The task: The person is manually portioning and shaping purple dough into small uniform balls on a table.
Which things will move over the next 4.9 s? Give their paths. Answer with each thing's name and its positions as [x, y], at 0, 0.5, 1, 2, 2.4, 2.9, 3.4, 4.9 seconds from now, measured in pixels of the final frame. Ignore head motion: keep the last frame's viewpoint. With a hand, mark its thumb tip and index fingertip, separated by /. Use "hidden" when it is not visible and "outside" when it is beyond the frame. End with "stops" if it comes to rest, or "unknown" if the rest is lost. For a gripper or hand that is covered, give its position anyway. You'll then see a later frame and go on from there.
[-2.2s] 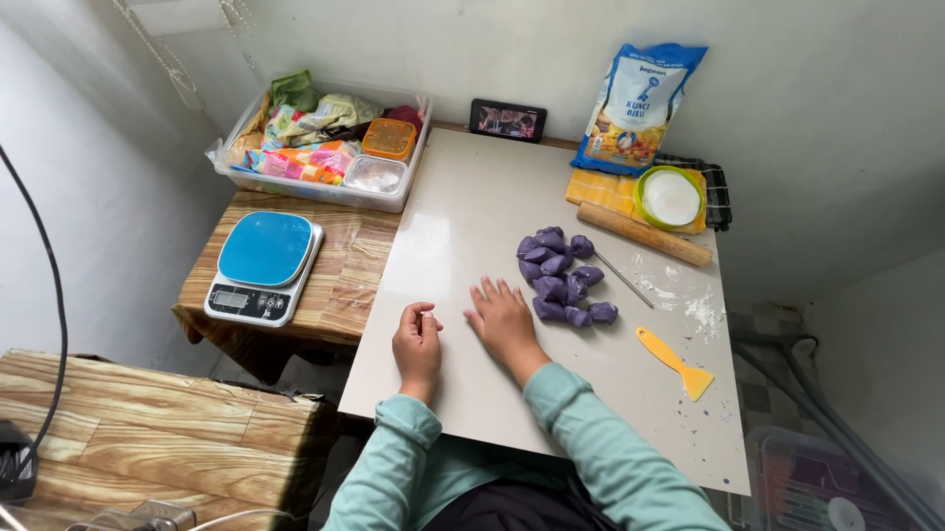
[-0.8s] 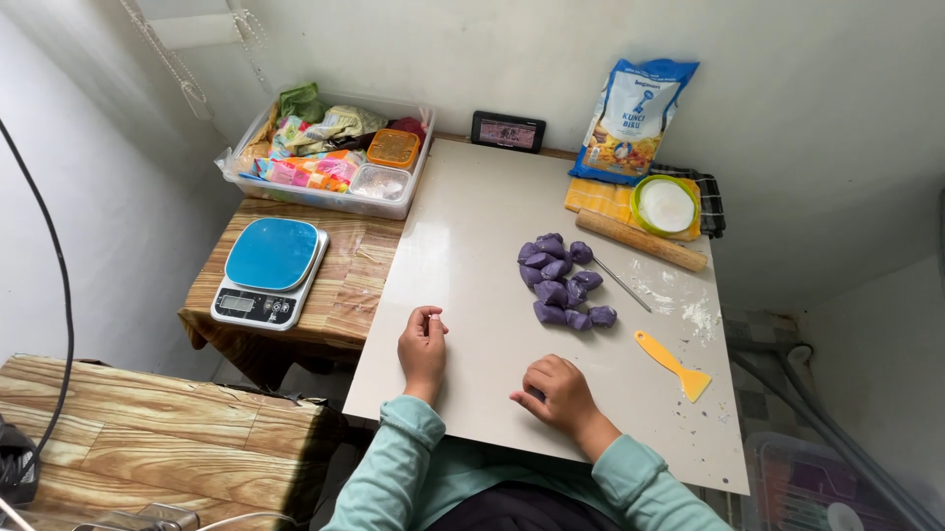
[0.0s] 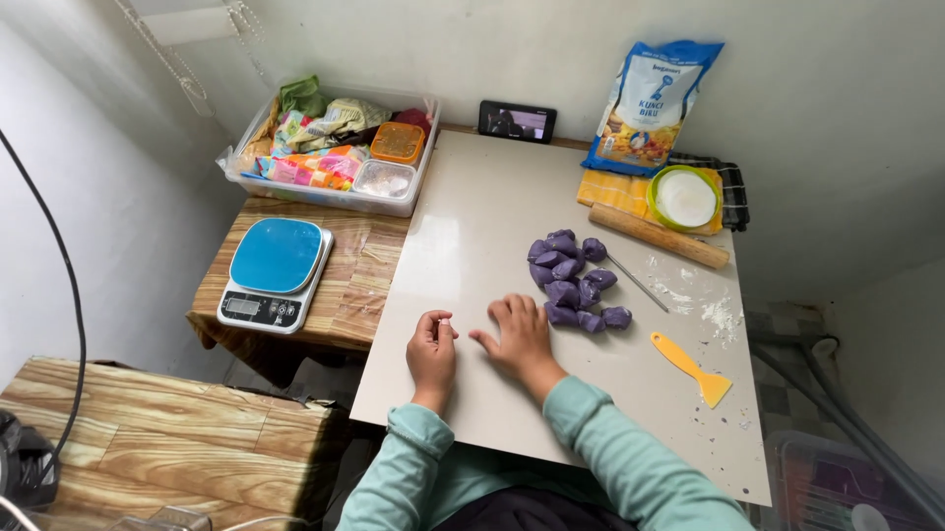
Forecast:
small purple dough ball: hidden hidden hidden [528, 367] [525, 355] [568, 353] hidden hidden
right hand: [470, 336]/[494, 317] [480, 333]/[486, 311] [487, 336]/[482, 318] [518, 374]/[530, 358] [514, 354]/[525, 352] [552, 343]/[554, 345] [550, 364]/[549, 392] [495, 377]/[491, 356]

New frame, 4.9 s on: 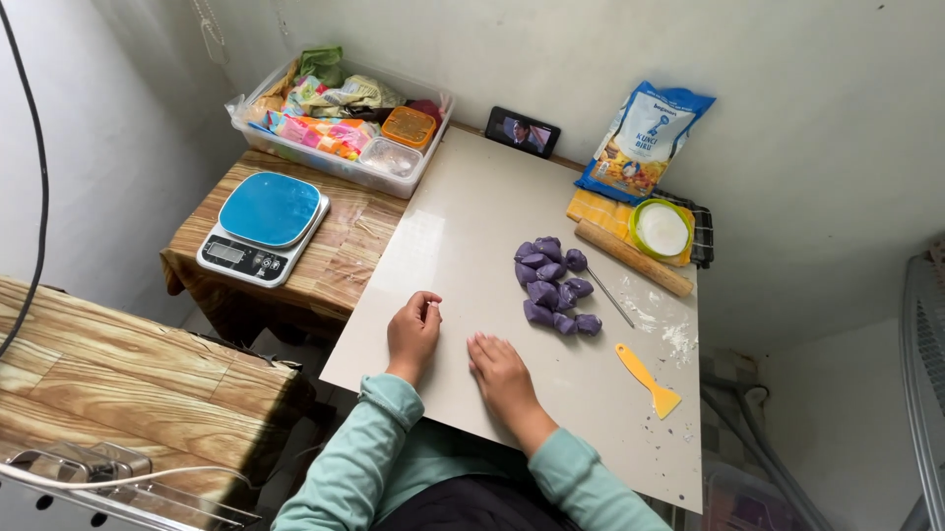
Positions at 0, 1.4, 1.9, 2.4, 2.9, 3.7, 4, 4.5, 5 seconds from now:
small purple dough ball: hidden [518, 337] [491, 329] [495, 334] [500, 338] [500, 316] [503, 329] [509, 340] [553, 345]
left hand: [432, 305]/[439, 304] [468, 316]/[470, 309] [514, 312]/[508, 318] [506, 308]/[501, 340] [535, 348]/[534, 343] [503, 316]/[496, 297] [519, 339]/[505, 301] [506, 323]/[506, 290] [480, 294]/[497, 288]
right hand: [468, 362]/[468, 342] [506, 341]/[523, 326] [497, 349]/[512, 327] [499, 345]/[521, 333] [512, 341]/[537, 324] [494, 346]/[513, 313] [503, 341]/[505, 313] [503, 347]/[511, 317] [541, 327]/[541, 333]

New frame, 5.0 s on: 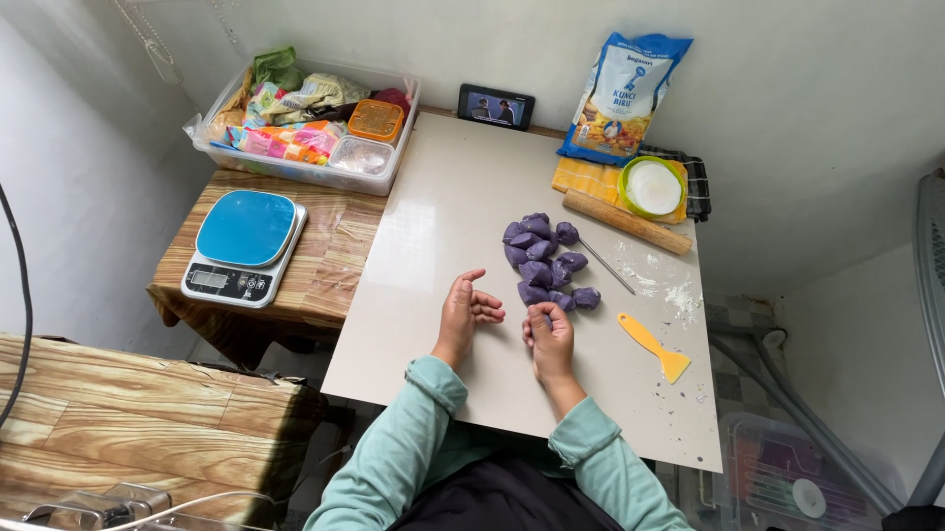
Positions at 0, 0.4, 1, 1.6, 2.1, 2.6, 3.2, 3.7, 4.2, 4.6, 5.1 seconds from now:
small purple dough ball: [546, 322] [531, 336] [535, 314] [507, 306] [485, 299] [487, 302] [504, 320] [525, 341] [545, 360] hidden hidden
left hand: [465, 281]/[482, 272] [478, 283]/[485, 275] [497, 297]/[496, 281] [534, 313]/[534, 315] [497, 289]/[497, 289] [509, 294]/[498, 298] [496, 296]/[511, 310] [527, 341]/[506, 283] [415, 279]/[410, 263] [419, 280]/[426, 275] [417, 283]/[428, 281]
right hand: [532, 306]/[533, 311] [542, 307]/[526, 325] [523, 310]/[531, 297] [559, 301]/[537, 278] [559, 301]/[542, 276] [544, 299]/[542, 275] [500, 333]/[503, 299] [523, 314]/[533, 297] [521, 359]/[542, 355] [443, 315]/[470, 312] [471, 338]/[473, 325]

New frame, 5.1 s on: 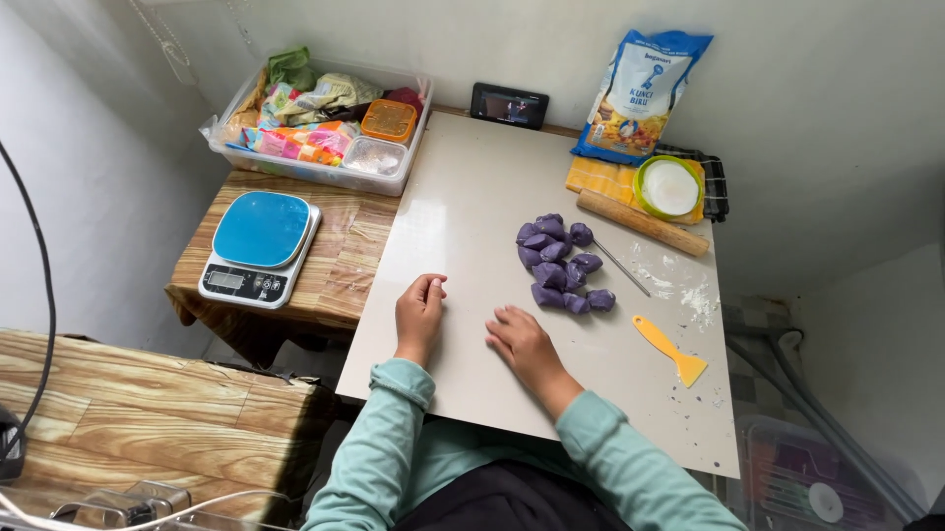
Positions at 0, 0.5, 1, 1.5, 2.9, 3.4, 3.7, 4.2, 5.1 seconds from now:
small purple dough ball: hidden hidden hidden hidden hidden hidden hidden [573, 356] [538, 372]
right hand: [487, 338]/[488, 324] [519, 369]/[512, 353] [471, 300]/[476, 278] [526, 388]/[521, 370] [514, 372]/[507, 355] [477, 319]/[488, 317] [450, 314]/[462, 316] [547, 356]/[569, 354] [468, 303]/[485, 308]

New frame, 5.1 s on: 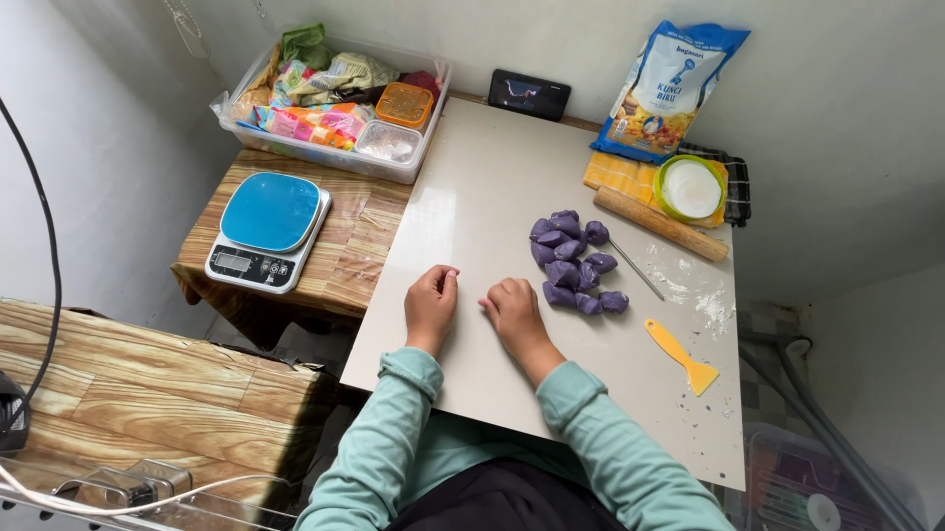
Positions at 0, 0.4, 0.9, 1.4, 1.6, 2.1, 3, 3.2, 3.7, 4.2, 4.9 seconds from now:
small purple dough ball: [546, 375] [529, 382] hidden hidden hidden hidden [550, 392] [564, 367] hidden hidden hidden
right hand: [478, 301]/[495, 306] [511, 379]/[518, 375] [463, 302]/[485, 303] [490, 338]/[491, 338] [516, 373]/[519, 372] [489, 299]/[500, 300] [529, 394]/[541, 383] [543, 359]/[558, 362] [477, 275]/[492, 281] [492, 340]/[503, 342] [513, 358]/[527, 360]

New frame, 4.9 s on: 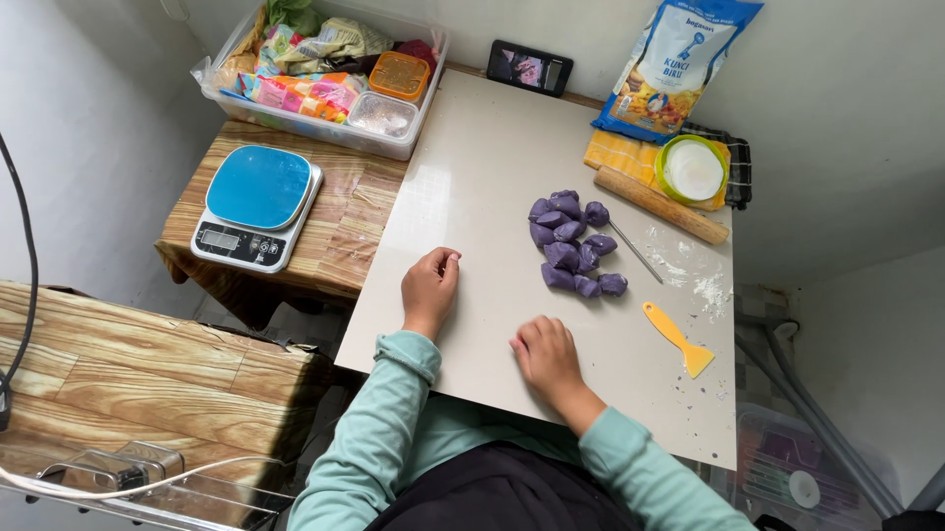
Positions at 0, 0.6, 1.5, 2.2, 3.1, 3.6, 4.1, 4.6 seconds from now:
small purple dough ball: hidden hidden [618, 348] [509, 302] [505, 279] [489, 278] [473, 277] [463, 268]
left hand: [452, 257]/[458, 259] [449, 257]/[455, 259] [449, 257]/[456, 259] [449, 257]/[455, 259] [517, 285]/[509, 263] [480, 263]/[492, 278] [464, 262]/[475, 256] [468, 261]/[470, 256]
right hand: [510, 341]/[524, 344] [465, 289]/[487, 290] [600, 338]/[614, 343] [486, 291]/[493, 292] [528, 287]/[534, 251] [488, 290]/[481, 291] [516, 278]/[496, 317] [525, 283]/[505, 283]

